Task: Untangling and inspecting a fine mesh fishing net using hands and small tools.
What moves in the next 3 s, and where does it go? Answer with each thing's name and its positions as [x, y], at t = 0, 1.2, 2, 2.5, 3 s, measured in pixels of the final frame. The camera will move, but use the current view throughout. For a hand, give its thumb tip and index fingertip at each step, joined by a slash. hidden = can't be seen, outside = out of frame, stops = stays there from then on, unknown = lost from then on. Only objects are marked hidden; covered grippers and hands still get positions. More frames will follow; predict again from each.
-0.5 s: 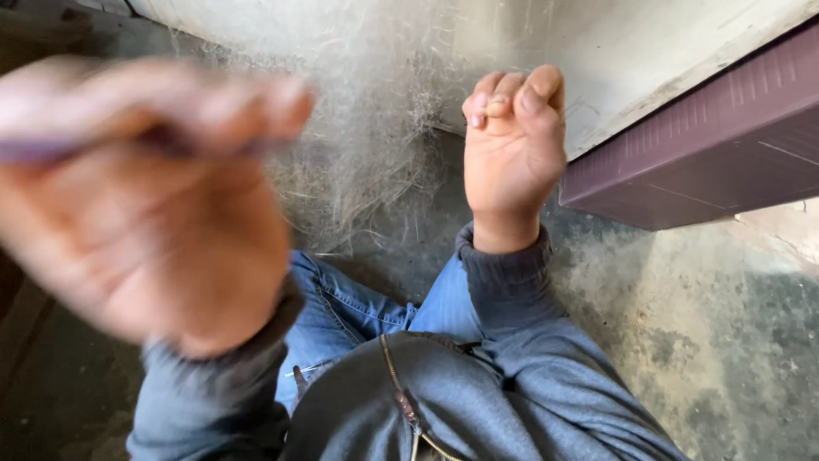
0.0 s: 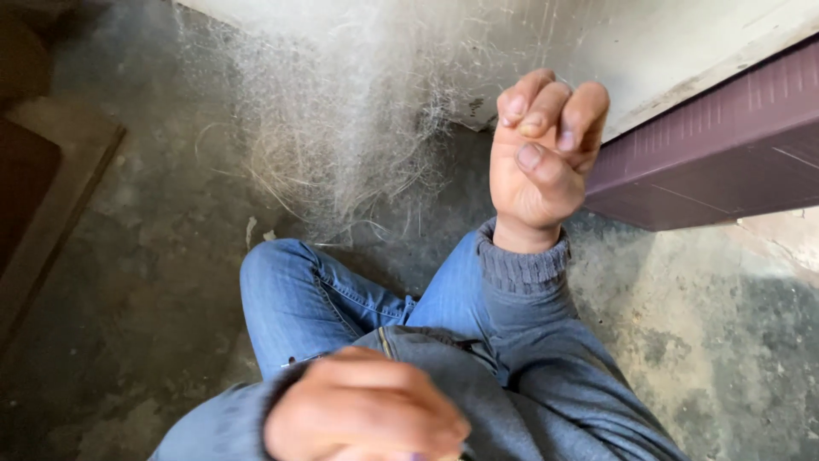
blue plastic netting needle: [412, 456] [533, 415] stops
metal nail clipper: hidden hidden [441, 137] [465, 131] [465, 127]
left hand: outside/[453, 440] [316, 373]/[314, 354] [433, 155]/[429, 118] [460, 150]/[451, 106] [461, 145]/[451, 107]
right hand: [519, 147]/[567, 144] [582, 104]/[568, 118] [624, 168]/[552, 135] stops

